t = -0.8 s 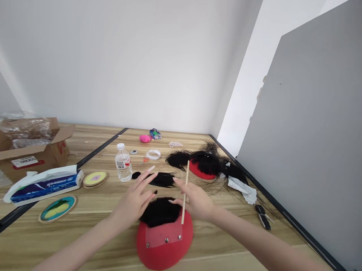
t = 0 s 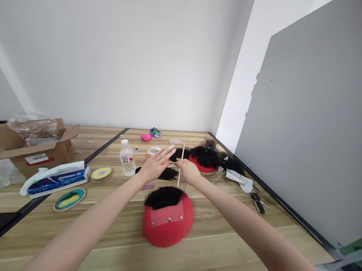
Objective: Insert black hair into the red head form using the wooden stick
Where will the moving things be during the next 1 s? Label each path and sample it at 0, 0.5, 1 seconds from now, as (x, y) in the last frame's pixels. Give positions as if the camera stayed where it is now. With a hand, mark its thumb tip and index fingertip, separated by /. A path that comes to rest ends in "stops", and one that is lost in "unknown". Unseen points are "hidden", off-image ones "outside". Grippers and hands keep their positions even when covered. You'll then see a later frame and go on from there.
right hand: (181, 168)/(175, 166) (171, 169)/(170, 163) (172, 172)/(173, 166)

